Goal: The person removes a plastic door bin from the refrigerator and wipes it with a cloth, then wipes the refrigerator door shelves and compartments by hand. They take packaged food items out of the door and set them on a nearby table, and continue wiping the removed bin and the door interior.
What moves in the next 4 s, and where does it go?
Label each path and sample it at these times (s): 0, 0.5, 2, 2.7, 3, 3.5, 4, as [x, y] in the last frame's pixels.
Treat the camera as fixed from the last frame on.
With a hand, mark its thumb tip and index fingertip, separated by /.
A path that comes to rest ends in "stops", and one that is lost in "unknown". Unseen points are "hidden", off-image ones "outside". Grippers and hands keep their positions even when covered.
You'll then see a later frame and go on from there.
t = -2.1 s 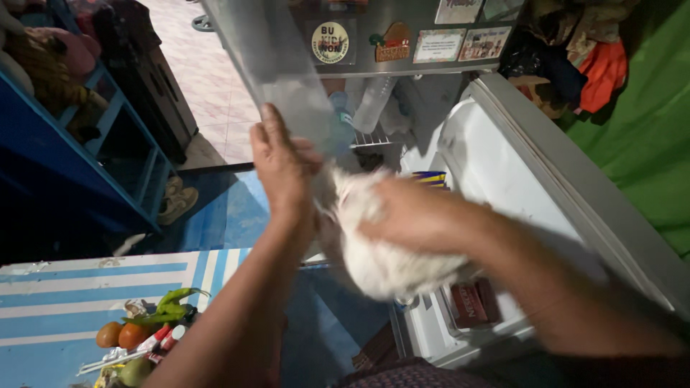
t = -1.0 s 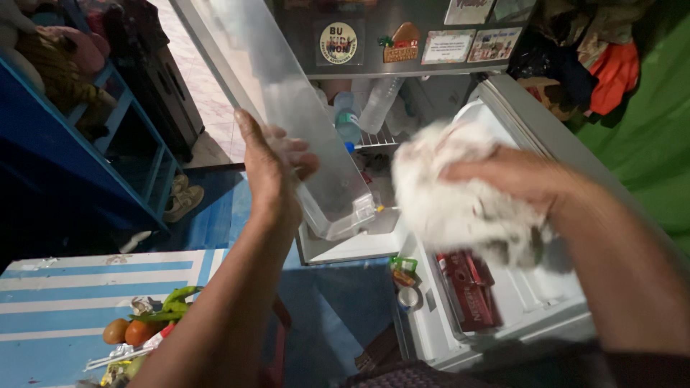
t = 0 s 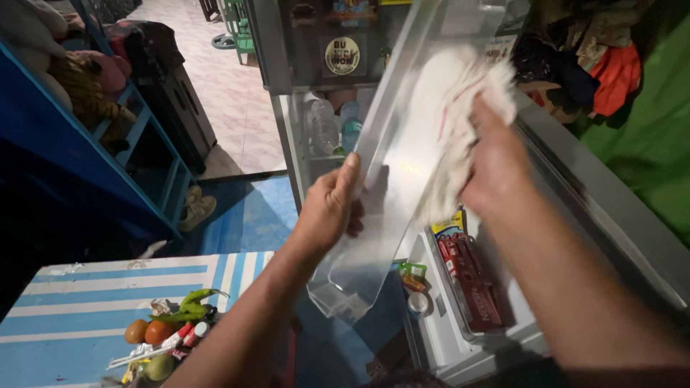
clear plastic door bin: [401, 151] [396, 168] [392, 193] [383, 201] [380, 156] [392, 137] [419, 165]
white cloth: [458, 124] [458, 144] [447, 135] [448, 168] [364, 183] [433, 145] [501, 114]
left hand: [351, 155]/[368, 189] [357, 163]/[359, 200] [371, 175]/[355, 190] [364, 193]/[339, 212] [354, 152]/[350, 168] [349, 128]/[362, 172] [372, 160]/[367, 197]
right hand: [480, 98]/[450, 98] [459, 131]/[472, 101] [450, 143]/[449, 103] [436, 130]/[446, 128] [361, 222]/[371, 199] [469, 100]/[447, 104] [537, 57]/[514, 52]

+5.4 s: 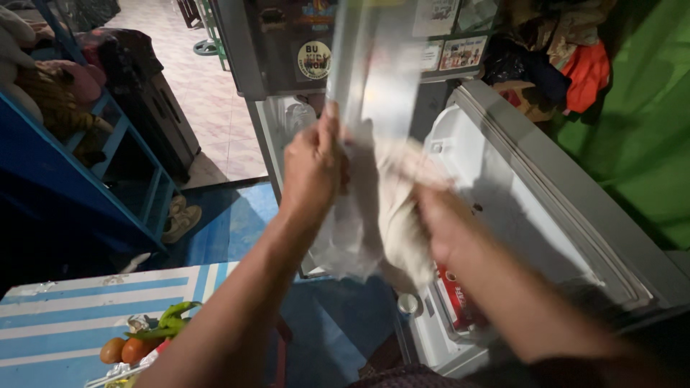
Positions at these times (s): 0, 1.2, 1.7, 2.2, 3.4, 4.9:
clear plastic door bin: [372, 113] [384, 159] [370, 160] [301, 227] [172, 292] hidden
white cloth: [404, 216] [410, 179] [378, 206] [450, 146] [404, 216] [438, 197]
left hand: [332, 105]/[349, 151] [347, 159]/[353, 202] [331, 160]/[338, 200] [273, 216]/[292, 254] [227, 295]/[230, 298] [454, 192]/[451, 178]
right hand: [401, 164]/[385, 172] [441, 136]/[412, 135] [394, 163]/[365, 165] [489, 117]/[466, 98] [429, 177]/[404, 171] [570, 216]/[571, 195]

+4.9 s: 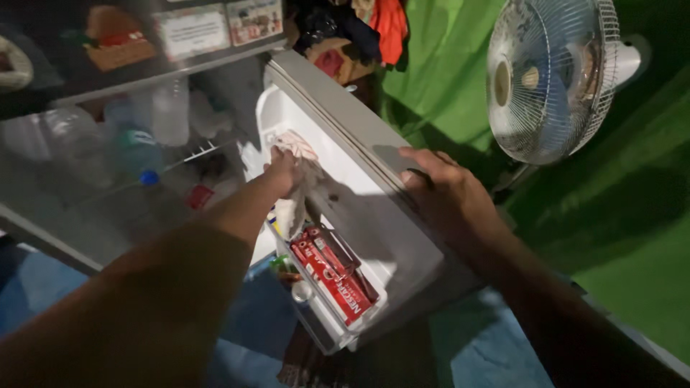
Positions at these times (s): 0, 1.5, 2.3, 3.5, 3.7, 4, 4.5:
white cloth: [295, 178] [380, 277] [201, 306] [338, 286] [342, 287] [361, 314] [224, 329]
left hand: [309, 168]/[302, 153] [401, 272]/[389, 274] [188, 273]/[186, 272] [391, 277]/[394, 265] [391, 282]/[394, 265] [369, 286]/[377, 282] [232, 284]/[239, 282]
right hand: [413, 180]/[409, 158] [405, 165]/[403, 142] [412, 155]/[410, 131] [402, 162]/[400, 138] [402, 162]/[401, 139] [404, 162]/[402, 139] [409, 157]/[407, 135]

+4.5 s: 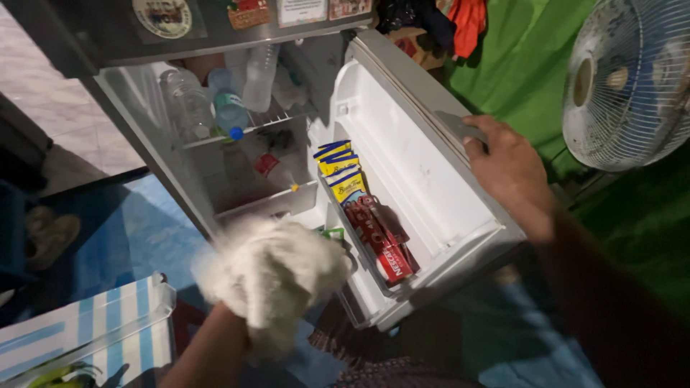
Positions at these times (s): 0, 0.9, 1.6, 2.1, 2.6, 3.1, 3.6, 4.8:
white cloth: [275, 275] [388, 271] [411, 242] [410, 241] [387, 193] [383, 160] [401, 203] [404, 210]
left hand: [287, 237]/[292, 239] [405, 256]/[404, 245] [438, 315]/[442, 305] [430, 325]/[438, 315] [408, 233]/[412, 223] [405, 191]/[407, 182] [428, 256]/[432, 249] [419, 252]/[422, 244]
right hand: [469, 141]/[470, 121] [467, 145]/[467, 122] [472, 147]/[467, 128] [476, 147]/[474, 128] [475, 150]/[475, 132] [473, 152]/[475, 141] [474, 144]/[469, 123] [451, 177]/[433, 169]

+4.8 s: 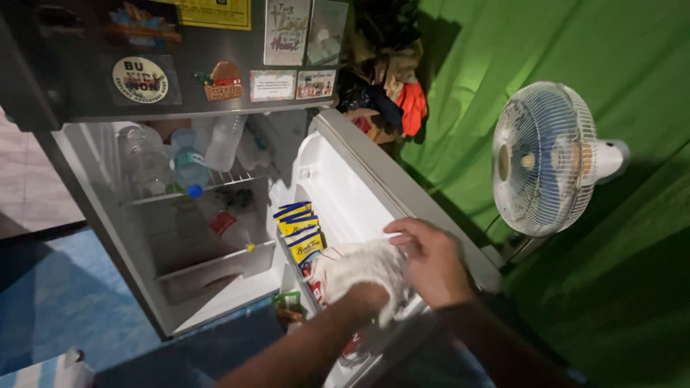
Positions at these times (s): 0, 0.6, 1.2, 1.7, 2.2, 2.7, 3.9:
white cloth: [361, 272] [356, 276] [356, 282] [352, 301] [363, 321] stops
left hand: [377, 316]/[380, 307] [372, 320]/[374, 315] [388, 320]/[392, 318] [353, 245]/[357, 240] [378, 238]/[375, 236] [375, 237]/[376, 239] [368, 265]/[372, 261]
right hand: [403, 239]/[387, 231] [407, 267]/[388, 266] [394, 271]/[378, 257] [386, 295]/[384, 284] [377, 297]/[383, 289] [377, 298]/[377, 288] [384, 295]/[386, 288]

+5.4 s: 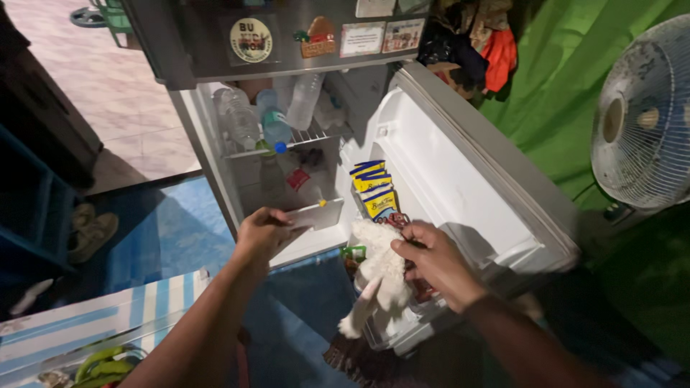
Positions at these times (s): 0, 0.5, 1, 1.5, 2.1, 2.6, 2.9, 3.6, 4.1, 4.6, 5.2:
white cloth: [377, 275] [363, 279] [357, 272] [391, 200] [428, 268] [434, 245] [426, 276] [459, 243] [490, 303] [445, 292] [458, 289]
left hand: [290, 235]/[286, 221] [292, 219]/[288, 211] [324, 281]/[362, 255] [389, 187]/[384, 173] [440, 282]/[443, 277] [450, 265]/[459, 246] [442, 281]/[444, 273] [477, 258]/[468, 244] [429, 293]/[435, 271] [335, 332]/[343, 319] [339, 331]/[348, 324]
right hand: [393, 244]/[397, 249] [383, 243]/[384, 248] [372, 234]/[371, 238] [576, 170]/[543, 164] [555, 214]/[542, 208] [550, 212]/[539, 207] [489, 206]/[477, 205] [578, 225]/[567, 224] [504, 272]/[510, 257] [470, 249]/[476, 249] [481, 242]/[487, 244]

